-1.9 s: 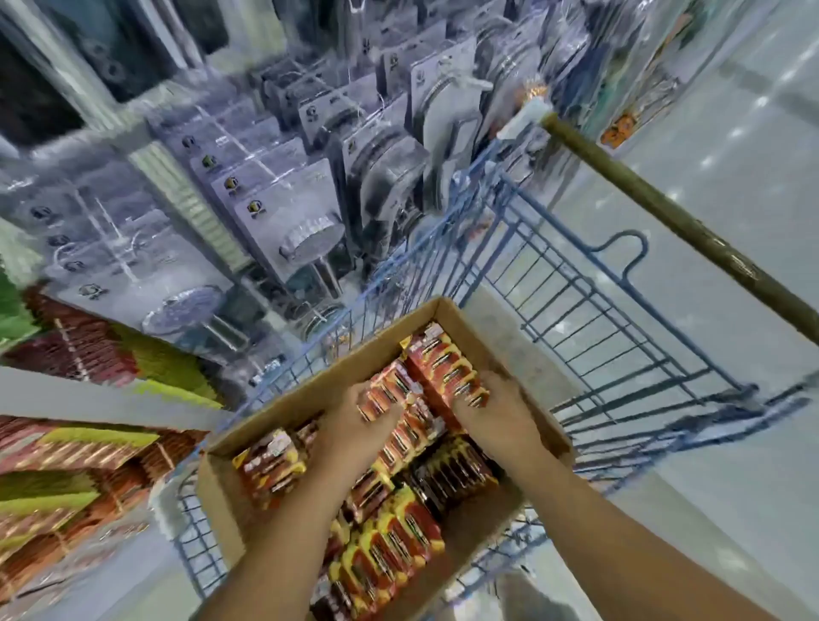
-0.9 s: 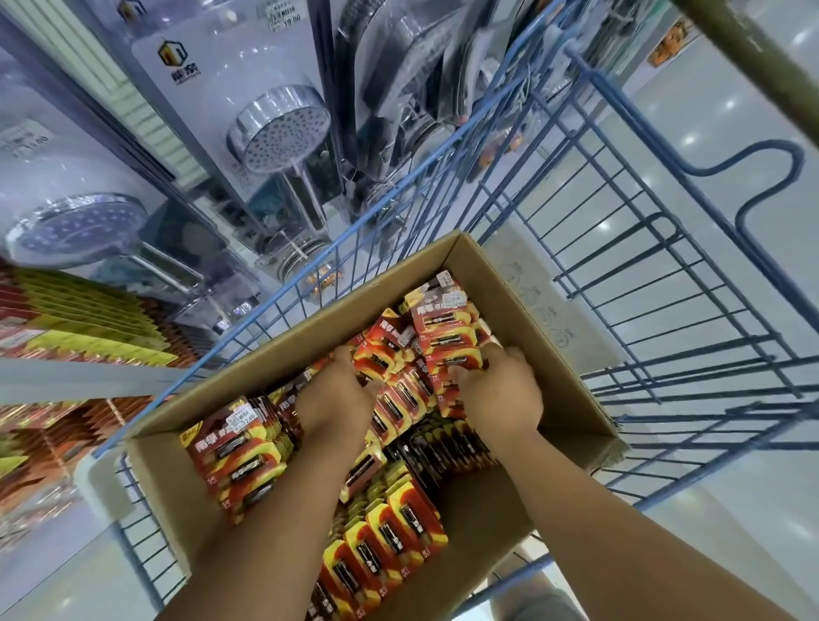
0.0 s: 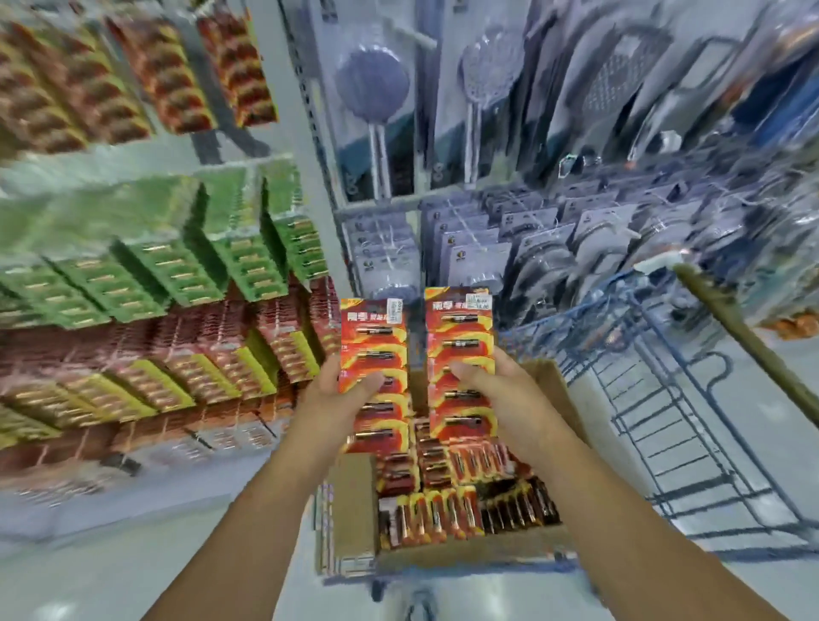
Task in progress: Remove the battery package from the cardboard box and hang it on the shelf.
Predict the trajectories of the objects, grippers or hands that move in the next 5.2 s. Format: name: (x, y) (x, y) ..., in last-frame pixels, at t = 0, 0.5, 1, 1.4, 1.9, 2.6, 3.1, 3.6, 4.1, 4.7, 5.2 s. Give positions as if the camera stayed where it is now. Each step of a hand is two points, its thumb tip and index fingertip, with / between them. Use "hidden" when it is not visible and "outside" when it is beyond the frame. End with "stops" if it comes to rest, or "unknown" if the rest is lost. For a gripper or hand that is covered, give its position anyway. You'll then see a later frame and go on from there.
red battery pack: (374, 375) (49, 250) (57, 136) (85, 113) (94, 114) (150, 71) (160, 68) (157, 59) stops
red battery pack: (461, 364) (215, 218) (195, 129) (218, 115) (221, 115) (243, 76) (256, 68) (240, 59) stops
red battery pack: hidden hidden hidden hidden hidden hidden hidden hidden hidden (478, 403) (480, 419)
left hand: (383, 371)/(376, 352) (40, 240)/(46, 222) (46, 122)/(44, 108) (90, 106)/(69, 85) (71, 67)/(79, 72) (150, 69)/(143, 75) (157, 78)/(146, 84) (158, 161)/(143, 163) (395, 305)/(380, 298) (484, 412)/(471, 392) (478, 436)/(465, 408)
right hand: (453, 365)/(451, 352) (188, 221)/(194, 204) (160, 118)/(175, 117) (194, 105)/(198, 102) (196, 94)/(204, 95) (228, 73)/(238, 77) (234, 67)/(263, 83) (215, 170)/(251, 168) (459, 331)/(478, 331) (530, 415)/(542, 422) (519, 423)/(552, 422)

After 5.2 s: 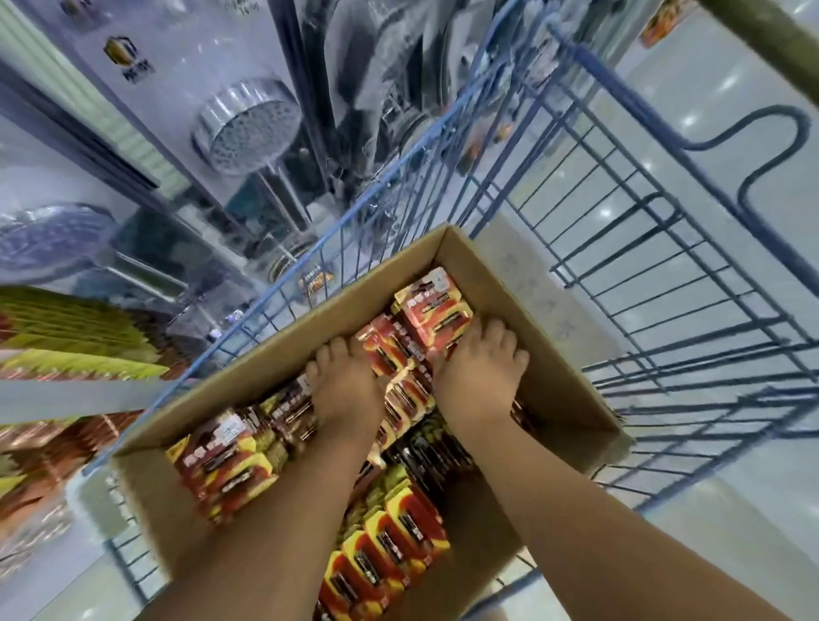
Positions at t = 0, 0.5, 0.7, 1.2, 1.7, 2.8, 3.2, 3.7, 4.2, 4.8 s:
red battery pack: (381, 352) (366, 385) (328, 427) hidden hidden hidden hidden hidden hidden hidden
red battery pack: (439, 320) (455, 333) (443, 359) hidden hidden hidden hidden hidden hidden hidden
left hand: (388, 378)/(352, 346) (363, 366)/(341, 347) (318, 393)/(316, 391) unknown
right hand: (438, 345)/(482, 317) (434, 356)/(469, 341) (419, 363)/(443, 343) unknown

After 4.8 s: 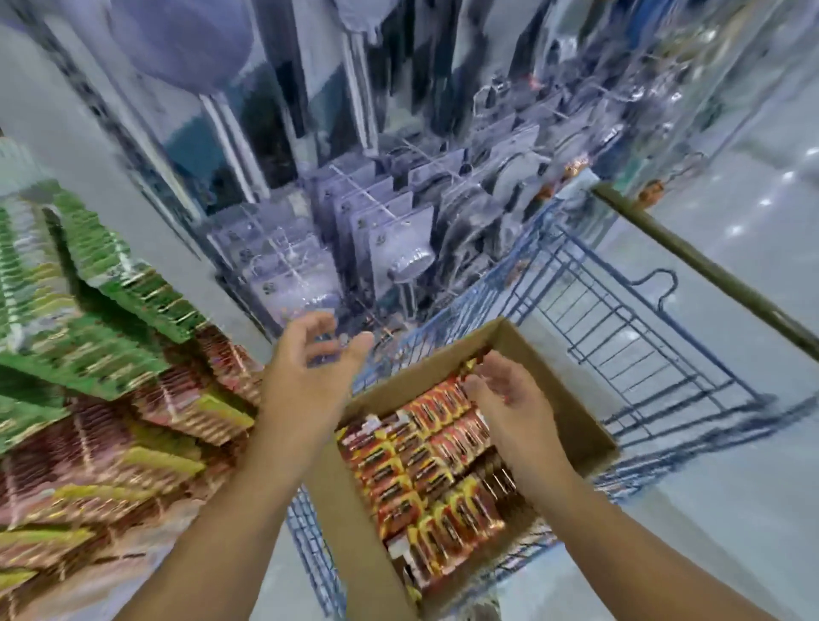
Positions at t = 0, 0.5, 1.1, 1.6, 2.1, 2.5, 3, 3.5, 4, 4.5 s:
red battery pack: hidden (456, 393) (455, 400) (452, 404) (453, 407) (369, 387) outside outside outside outside
red battery pack: hidden (507, 381) (498, 384) (497, 389) (500, 391) (447, 359) (83, 361) outside outside outside
left hand: (361, 328)/(336, 313) (468, 394)/(442, 379) (462, 421)/(438, 383) (465, 423)/(438, 387) (468, 397)/(453, 392) (363, 374)/(360, 369) outside outside outside outside
right hand: (468, 378)/(474, 362) (513, 385)/(521, 383) (498, 405)/(530, 384) (493, 409)/(521, 399) (490, 388)/(515, 383) (446, 366)/(445, 346) outside/(25, 300) outside outside outside

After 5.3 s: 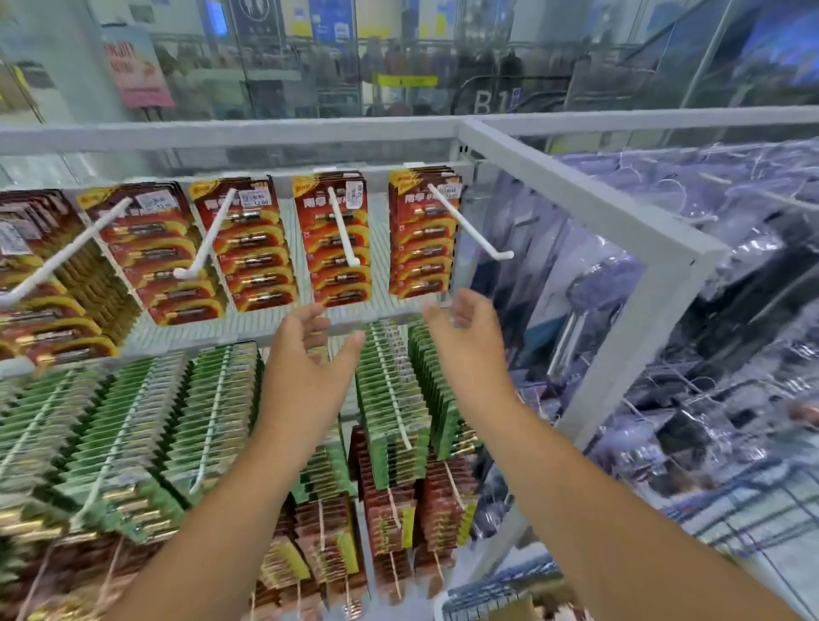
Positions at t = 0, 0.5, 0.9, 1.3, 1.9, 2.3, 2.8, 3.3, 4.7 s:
red battery pack: hidden hidden hidden outside outside outside outside (673, 587) (385, 385)
red battery pack: hidden hidden hidden outside outside outside outside outside (507, 363)
left hand: (358, 324)/(322, 301) (524, 537)/(504, 505) outside/(634, 586) outside/(636, 604) outside/(614, 598) outside/(621, 613) outside/(634, 611) (643, 566)/(653, 570) (322, 351)/(350, 344)
right hand: (427, 300)/(450, 291) (604, 611)/(609, 582) outside outside outside outside outside outside/(780, 604) (511, 339)/(518, 316)

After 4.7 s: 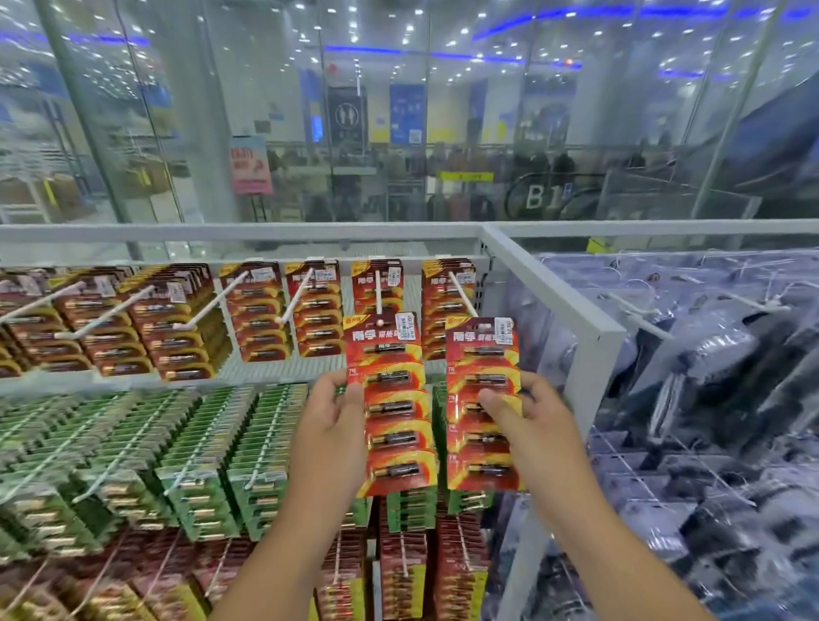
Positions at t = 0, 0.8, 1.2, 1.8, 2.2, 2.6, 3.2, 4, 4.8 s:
red battery pack: (390, 403) (378, 323) (377, 299) stops
red battery pack: (484, 403) (447, 318) (446, 301) stops
left hand: (352, 375)/(371, 373) (356, 315)/(362, 322) (359, 329)/(348, 333) (470, 520)/(460, 493) outside outside outside outside outside
right hand: (486, 385)/(496, 370) (456, 311)/(459, 310) (455, 329)/(463, 333) (559, 597)/(563, 578) outside outside outside outside outside

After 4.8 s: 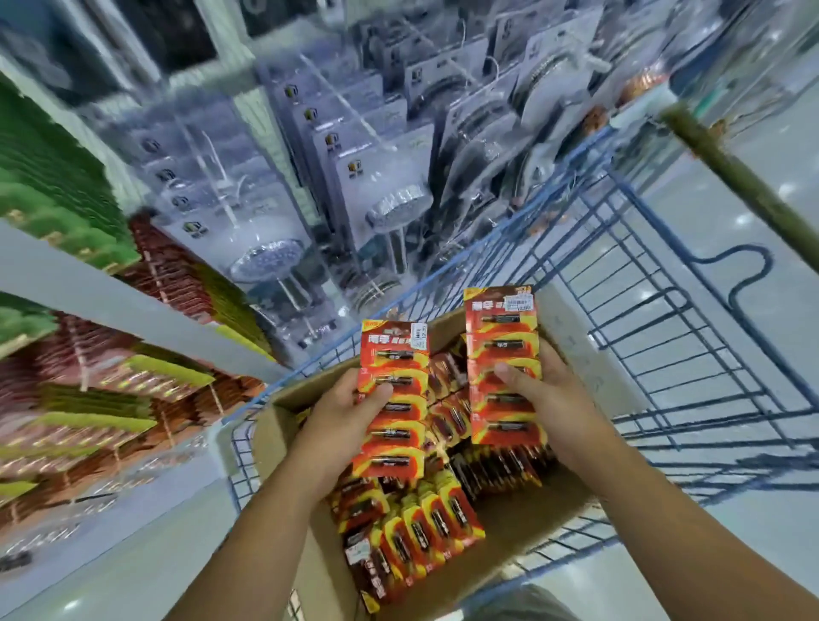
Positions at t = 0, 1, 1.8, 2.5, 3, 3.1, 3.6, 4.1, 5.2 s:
red battery pack: (392, 401) hidden hidden hidden hidden hidden outside outside hidden
red battery pack: (504, 366) hidden hidden outside outside outside outside outside hidden

